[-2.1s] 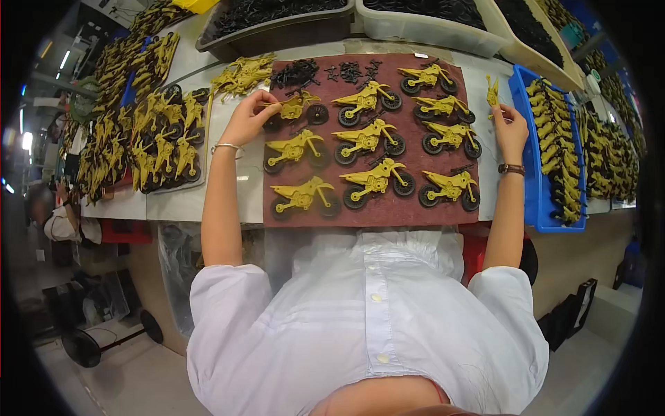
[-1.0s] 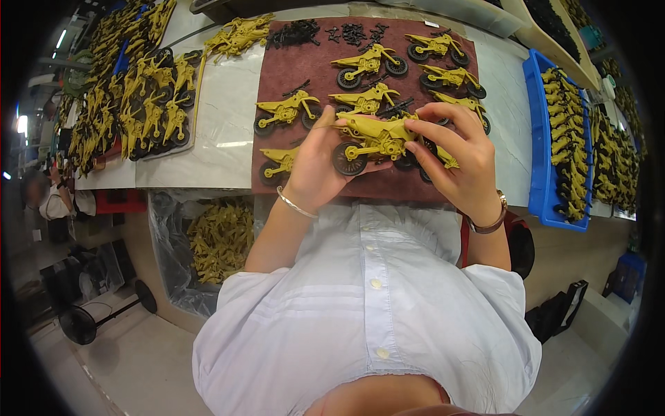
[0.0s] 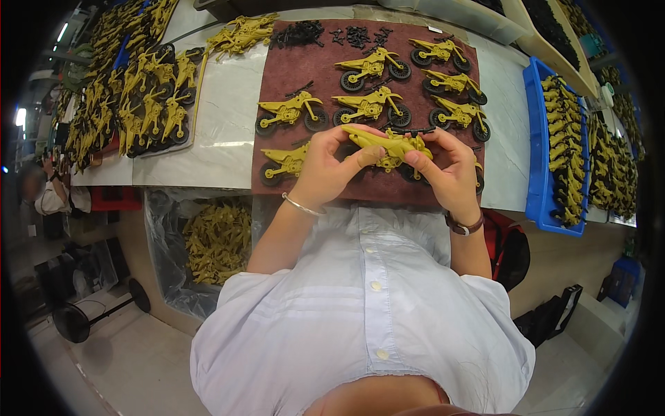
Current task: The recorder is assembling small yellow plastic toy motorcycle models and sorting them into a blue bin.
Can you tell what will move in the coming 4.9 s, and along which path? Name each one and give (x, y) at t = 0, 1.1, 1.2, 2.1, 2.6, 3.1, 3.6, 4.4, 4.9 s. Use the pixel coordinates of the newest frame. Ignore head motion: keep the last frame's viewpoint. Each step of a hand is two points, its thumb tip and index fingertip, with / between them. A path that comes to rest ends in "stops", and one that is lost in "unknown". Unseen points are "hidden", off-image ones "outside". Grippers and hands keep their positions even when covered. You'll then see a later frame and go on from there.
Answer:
yellow toy motorcycle: (393, 152) (403, 138) (407, 136) (414, 137) (390, 156) (395, 159) (395, 165) (412, 161) (402, 155)
yellow plastic motorcycle body shell: (382, 145) (416, 133) (420, 132) (428, 135) hidden hidden hidden hidden hidden
left hand: (381, 153)/(382, 138) (384, 158)/(381, 147) (383, 156)/(383, 148) (384, 160)/(385, 149) (394, 165)/(396, 141) (387, 169)/(389, 136) (405, 174)/(403, 152) (386, 175)/(387, 148) (393, 176)/(398, 142)
right hand: (406, 157)/(410, 139) (401, 159)/(399, 145) (406, 157)/(402, 143) (405, 160)/(409, 146) (391, 182)/(397, 161) (401, 176)/(410, 137) (401, 170)/(405, 155) (402, 176)/(411, 150) (411, 172)/(423, 132)

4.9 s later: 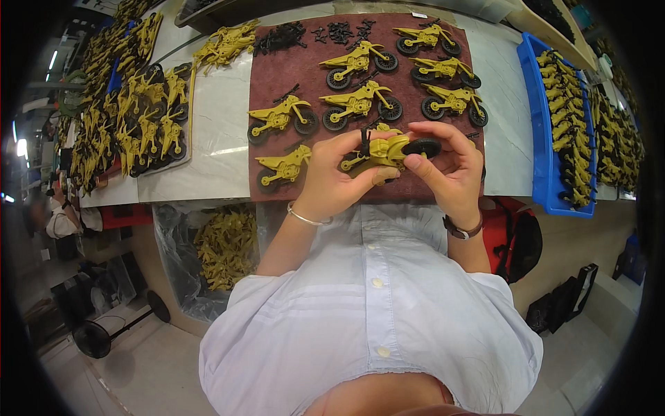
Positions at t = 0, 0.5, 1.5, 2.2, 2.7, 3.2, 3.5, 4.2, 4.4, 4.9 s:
yellow toy motorcycle: (393, 150) (375, 151) (389, 175) (389, 169) (385, 170) (381, 145) (373, 141) (393, 125) (402, 125) (410, 129)
yellow toy motorcycle: (376, 140) (376, 140) (376, 140) (376, 140) (376, 140) (376, 140) (400, 163) (416, 146) (424, 146) (429, 149)
yellow toy motorcycle: (461, 156) (461, 156) (461, 156) (461, 156) (461, 156) (454, 156) (453, 115) (484, 138) (577, 172) (571, 180)
yellow toy motorcycle: (453, 102) (453, 102) (453, 102) (453, 102) (453, 102) (453, 102) (456, 98) (489, 121) (590, 158) (574, 167)
left hand: (387, 172)/(388, 137) (375, 172)/(362, 129) (393, 201)/(387, 159) (394, 196)/(387, 154) (392, 196)/(390, 154) (395, 175)/(399, 137) (384, 179)/(369, 121) (396, 162)/(392, 118) (405, 160)/(399, 118) (413, 162)/(412, 122)
right hand: (403, 167)/(412, 124) (393, 182)/(403, 128) (400, 204)/(414, 153) (402, 190)/(416, 154) (434, 198)/(452, 150) (462, 164)/(475, 143) (462, 126)/(476, 105) (474, 154)/(493, 103) (569, 187)/(595, 148) (568, 189)/(573, 148)

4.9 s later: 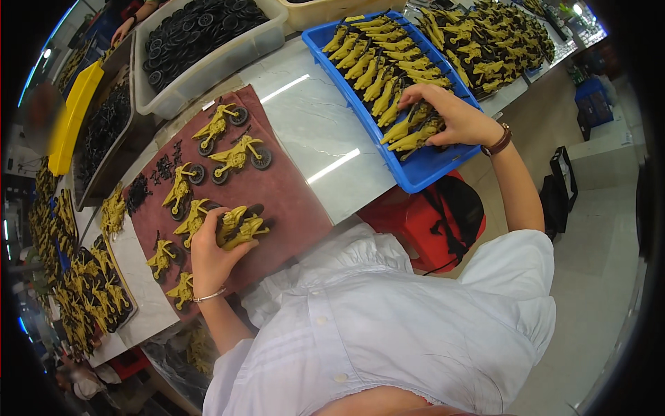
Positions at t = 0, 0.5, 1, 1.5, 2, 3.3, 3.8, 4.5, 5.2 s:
yellow toy motorcycle: (233, 220) (233, 207) (241, 197) (250, 187) stops
yellow toy motorcycle: (247, 231) (249, 217) (258, 208) (266, 198) stops
yellow toy motorcycle: (418, 138) (420, 136) (418, 137) (429, 133) (420, 149) (420, 149) (416, 154) (420, 141) (431, 143)
yellow toy motorcycle: (407, 125) (411, 125) (412, 124) (421, 117) (421, 118) (412, 115) (412, 114) (414, 112) hidden
left hand: (253, 243)/(230, 215) (256, 230)/(224, 193) (319, 168)/(301, 135) (418, 139)/(404, 125) (415, 130)/(406, 117) (399, 133)/(390, 134) (394, 130)/(394, 128) (412, 153)/(404, 133) (421, 162)/(412, 142)
right hand: (434, 142)/(403, 103) (444, 129)/(440, 106) (442, 136)/(438, 112) (445, 119)/(441, 104) (453, 123)/(455, 117) (436, 153)/(427, 132) (428, 155)/(418, 140) (449, 127)/(450, 109) (452, 130)/(448, 116)

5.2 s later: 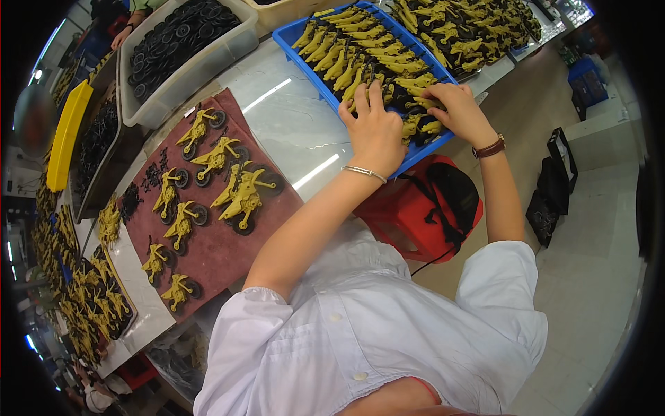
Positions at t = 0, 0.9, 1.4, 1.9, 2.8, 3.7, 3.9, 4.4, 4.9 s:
yellow toy motorcycle: (231, 185) (231, 185) (231, 185) (231, 185) (238, 184) (405, 108) (410, 114) (413, 119) (405, 121)
yellow toy motorcycle: (247, 196) (247, 196) (247, 196) (247, 196) (251, 194) (419, 140) (422, 140) (423, 140) (411, 147)
yellow toy motorcycle: (409, 127) (401, 113) (393, 114) (395, 111) (385, 121) stops
left hand: (401, 148)/(390, 128) (389, 129)/(379, 117) (389, 130)/(377, 124) (390, 128)/(381, 112) (236, 186)/(224, 177) (405, 120)/(387, 107) (409, 128)/(394, 119) (405, 134)/(392, 126) (401, 130)/(390, 119)
right hand: (433, 112)/(427, 99) (433, 111)/(427, 97) (433, 116)/(430, 103) (424, 111)/(431, 96) (265, 196)/(249, 161) (439, 137)/(437, 121) (440, 139)/(432, 122) (433, 126)/(431, 109) (428, 125)/(428, 122)

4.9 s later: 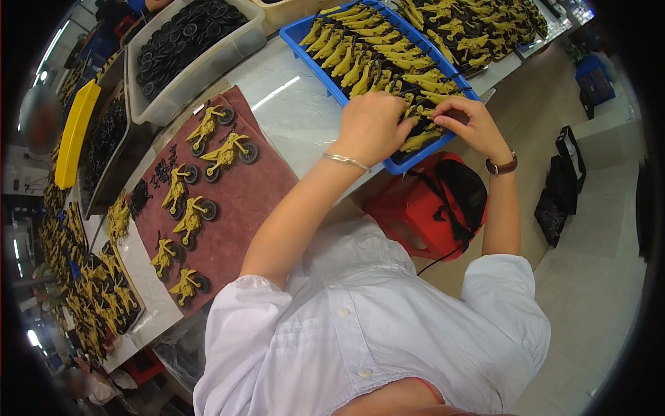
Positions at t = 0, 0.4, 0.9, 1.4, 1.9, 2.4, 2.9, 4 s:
yellow toy motorcycle: (186, 285) (186, 285) (186, 285) (188, 284) (167, 266) (168, 263) (260, 4) (358, 10)
yellow toy motorcycle: (164, 255) (164, 255) (164, 255) (164, 255) (166, 250) (156, 256) outside (361, 0)
yellow toy motorcycle: (228, 152) (228, 152) (228, 152) (235, 148) (213, 138) (215, 148) (374, 12) (378, 20)
yellow toy motorcycle: (208, 125) (208, 125) (208, 125) (208, 125) (208, 123) (202, 132) outside (376, 12)
left hand: (409, 125)/(398, 115) (230, 169)/(226, 158) (184, 272)/(163, 259) (200, 291)/(185, 277) (178, 272)/(157, 258) (180, 279)/(169, 251) (277, 25)/(257, 5) outside
right hand: (436, 121)/(436, 118) (444, 107)/(442, 103) (447, 81)/(448, 73) (247, 157)/(241, 114) (228, 137)/(210, 116) (238, 138)/(209, 122) (407, 22)/outside (395, 39)/outside

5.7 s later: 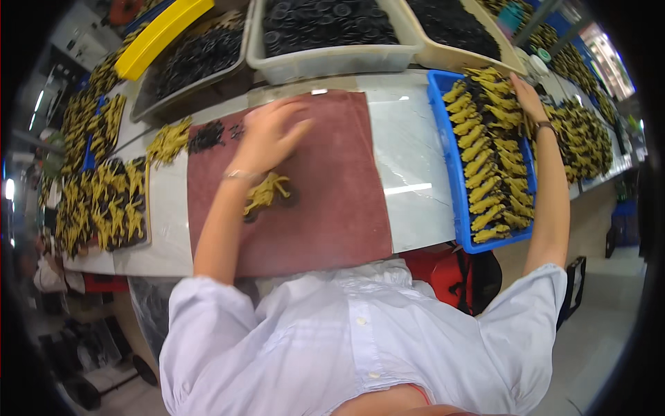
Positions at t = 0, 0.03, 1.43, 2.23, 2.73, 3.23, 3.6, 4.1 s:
yellow toy motorcycle: (490, 81) (493, 81) (495, 83) (503, 88) (496, 86) stops
left hand: (332, 128)/(329, 108) (301, 133)/(297, 115) (258, 168)/(252, 148) stops
right hand: (514, 77)/(513, 82) (509, 73)/(510, 81) (507, 80)/(502, 72) (509, 85)/(502, 80) (499, 82)/(492, 77) (503, 77)/(497, 75) (495, 82)/(497, 76) (502, 98)/(498, 84)

